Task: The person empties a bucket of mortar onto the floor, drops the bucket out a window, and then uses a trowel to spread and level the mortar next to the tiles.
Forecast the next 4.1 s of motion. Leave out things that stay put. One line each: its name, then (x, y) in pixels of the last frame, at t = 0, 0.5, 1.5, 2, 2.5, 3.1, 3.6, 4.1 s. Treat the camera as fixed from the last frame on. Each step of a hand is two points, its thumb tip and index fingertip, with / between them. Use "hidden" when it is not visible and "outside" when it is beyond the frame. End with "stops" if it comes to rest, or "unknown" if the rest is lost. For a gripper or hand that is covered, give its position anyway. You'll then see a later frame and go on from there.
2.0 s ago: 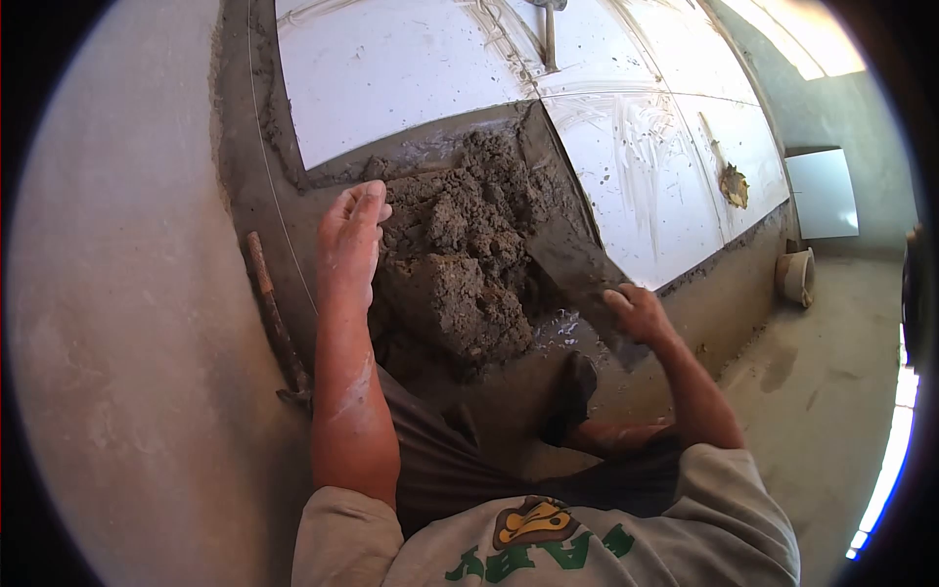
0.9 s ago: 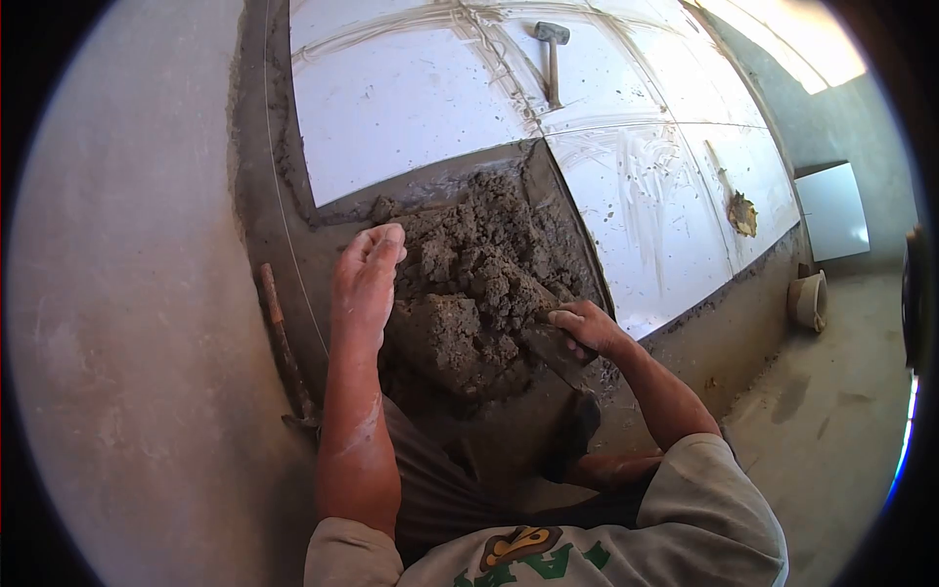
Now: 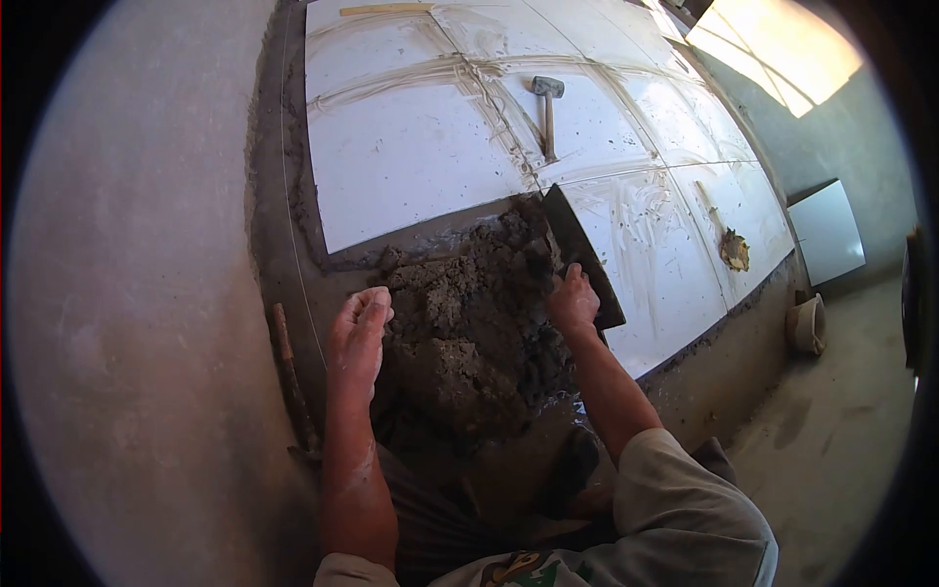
rectangular metal trowel: (581, 252) (583, 242) (584, 236) (543, 246) (545, 236) (557, 272) (541, 273) (558, 282)
left hand: (381, 295)/(385, 293) (372, 301)/(375, 301) (417, 292)/(414, 293) (426, 296)/(423, 298) (416, 304)/(410, 303) (418, 310)/(409, 307) stops
right hand: (553, 281)/(571, 275) (564, 255)/(580, 257) (561, 249)/(578, 253) (550, 241)/(563, 255) (556, 236)/(569, 252) (568, 271)/(581, 287) (546, 271)/(560, 284) (569, 281)/(582, 295)

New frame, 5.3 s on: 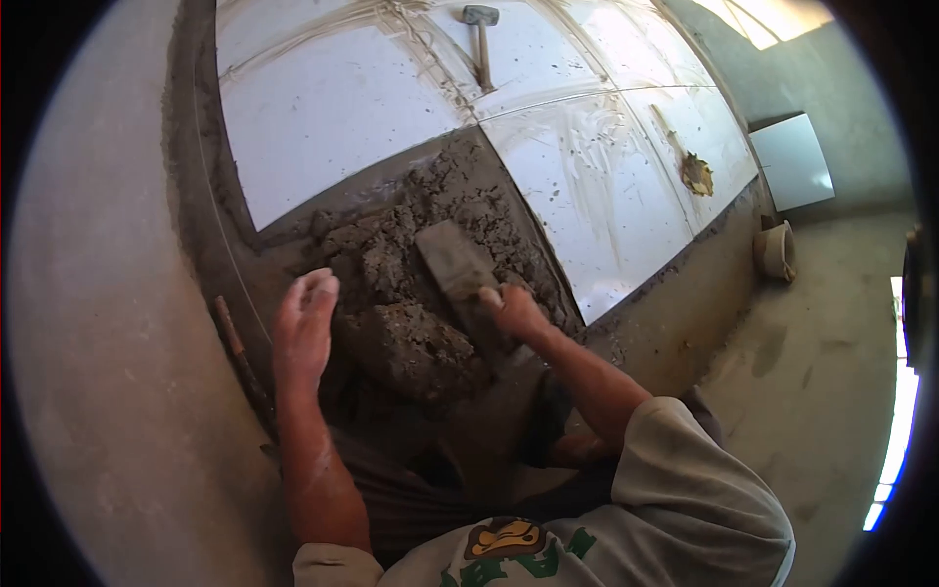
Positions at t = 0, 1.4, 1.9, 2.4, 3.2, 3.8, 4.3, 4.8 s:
rectangular metal trowel: (467, 286) (544, 279) (522, 285) (576, 368) (484, 405) (512, 352) (463, 252) (333, 210)
left hand: (329, 279)/(328, 273) (359, 261)/(355, 258) (337, 260)/(339, 260) (322, 254)/(330, 256) (328, 284)/(325, 284) (268, 277)/(280, 276) (175, 319)/(197, 295) (160, 386)/(173, 361)
right hand: (484, 289)/(499, 304) (553, 292)/(569, 302) (533, 299)/(555, 301) (601, 372)/(615, 360) (474, 390)/(489, 390) (518, 355)/(530, 344) (469, 271)/(492, 263) (347, 230)/(351, 210)

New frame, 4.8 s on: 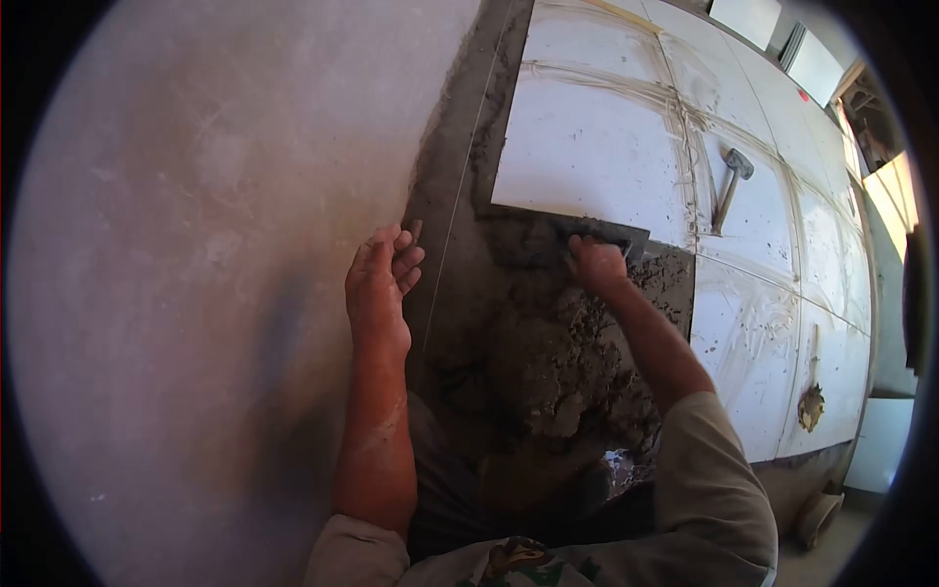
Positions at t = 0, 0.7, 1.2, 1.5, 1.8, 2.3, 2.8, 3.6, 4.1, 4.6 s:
rectangular metal trowel: (569, 238) (572, 243) (564, 231) (566, 229) (566, 212) (565, 219) (563, 231) (548, 233) (609, 217) (587, 340)
left hand: (378, 233)/(395, 228) (95, 360)/(120, 350) (100, 382)/(123, 366) (97, 375)/(120, 360) (101, 378)/(124, 360) (106, 374)/(127, 356) (111, 377)/(129, 358) (118, 375)/(132, 357) (112, 375)/(127, 355) (108, 370)/(123, 350)
right hand: (569, 260)/(581, 249) (574, 270)/(585, 256) (562, 257)/(574, 245) (561, 249)/(573, 237) (561, 244)/(575, 232) (559, 246)/(573, 233) (564, 256)/(577, 243) (553, 259)/(567, 245) (614, 238)/(624, 229) (594, 342)/(600, 336)

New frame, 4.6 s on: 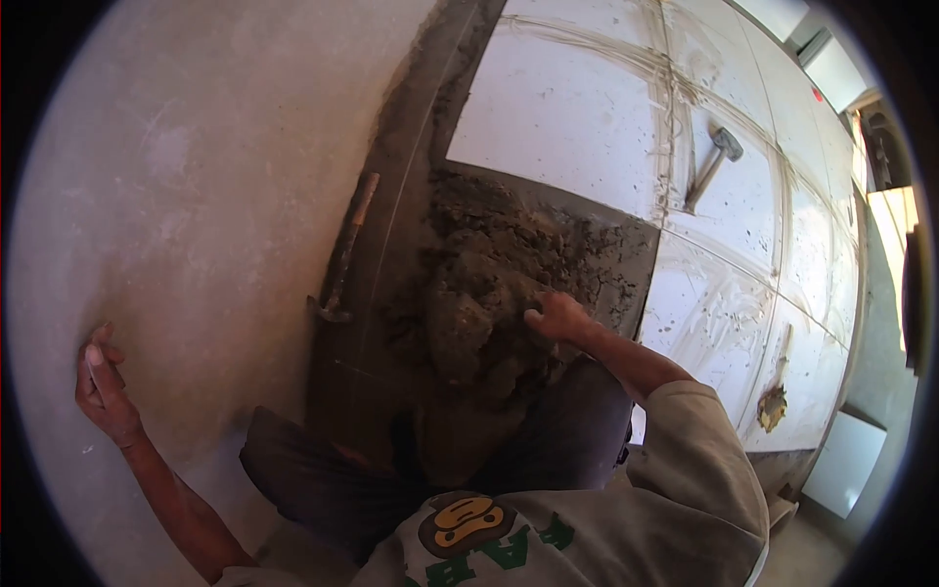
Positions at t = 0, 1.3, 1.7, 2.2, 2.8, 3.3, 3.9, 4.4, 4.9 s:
rectangular metal trowel: (525, 305) (583, 213) (569, 213) (538, 188) (540, 190) (576, 208) (541, 269) (527, 298) (633, 247)
right hand: (529, 308)/(540, 302) (582, 239)/(594, 228) (576, 239)/(588, 228) (532, 218)/(543, 206) (536, 221)/(549, 212) (575, 240)/(589, 231) (555, 285)/(568, 279) (543, 317)/(550, 319) (625, 273)/(637, 266)

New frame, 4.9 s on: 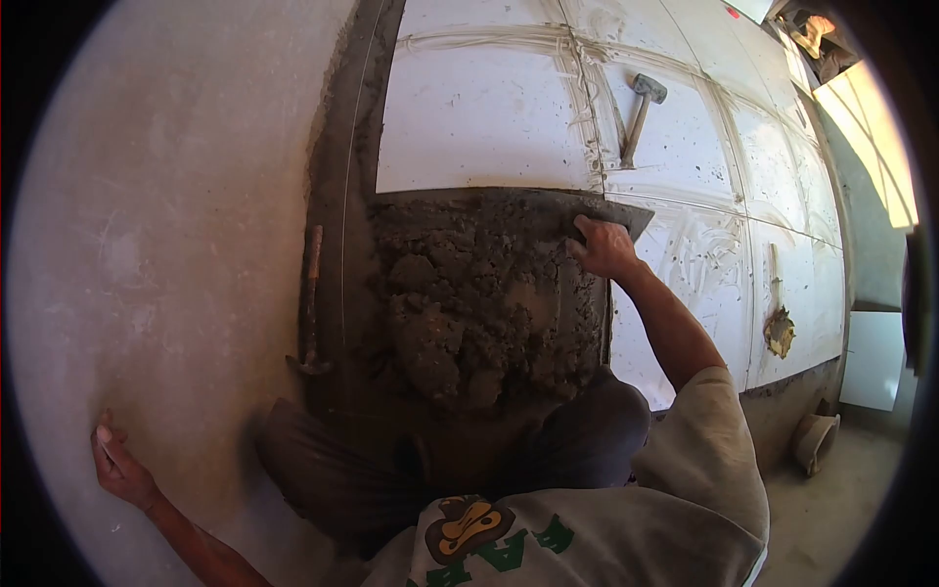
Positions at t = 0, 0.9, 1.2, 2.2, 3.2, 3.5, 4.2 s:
rectangular metal trowel: (569, 220) (484, 261) (519, 257) (528, 264) (489, 222) (503, 278) (536, 276)
right hand: (569, 247)/(580, 237) (488, 253)/(500, 277) (515, 254)/(532, 263) (529, 257)/(529, 276) (487, 217)/(496, 218) (514, 275)/(524, 279) (544, 276)/(561, 271)

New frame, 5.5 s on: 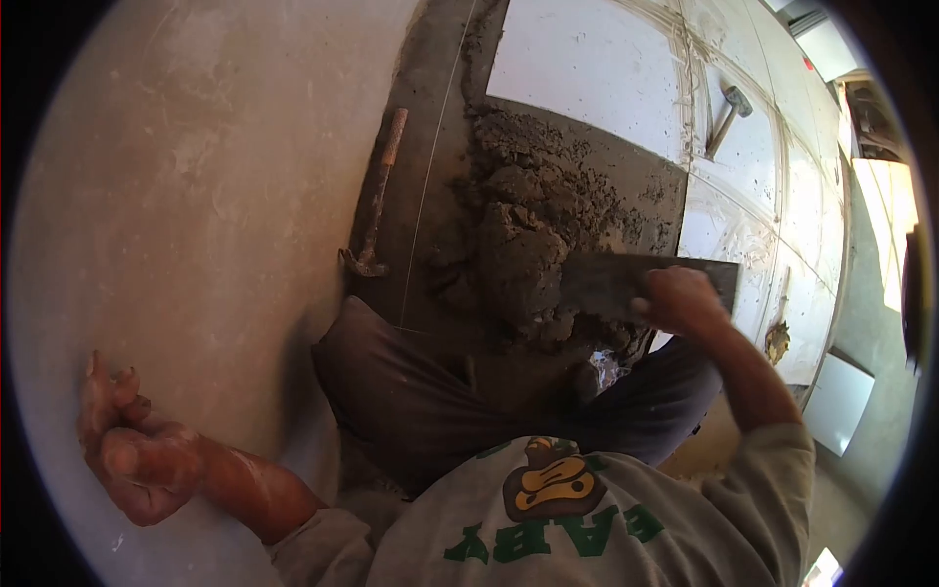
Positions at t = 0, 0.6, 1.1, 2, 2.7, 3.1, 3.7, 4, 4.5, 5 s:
rectangular metal trowel: (643, 291) (557, 298) (539, 311) (478, 310) (600, 197) (533, 248) (535, 213) (547, 207) (530, 217) (552, 238)
left hand: (109, 448)/(137, 408) (440, 244)/(424, 229) (450, 221)/(441, 219) (418, 158)/(441, 167) (450, 175)/(455, 180) (457, 189)/(458, 188) (471, 188)/(466, 183) (463, 184)/(462, 183) (448, 178)/(455, 190) (451, 179)/(454, 186)
right hand: (641, 304)/(659, 301) (555, 301)/(564, 297) (534, 310)/(550, 307) (487, 294)/(484, 307) (576, 227)/(585, 238) (504, 268)/(530, 277) (509, 220)/(520, 237) (513, 216)/(529, 235) (495, 216)/(518, 234) (515, 232)/(525, 251)

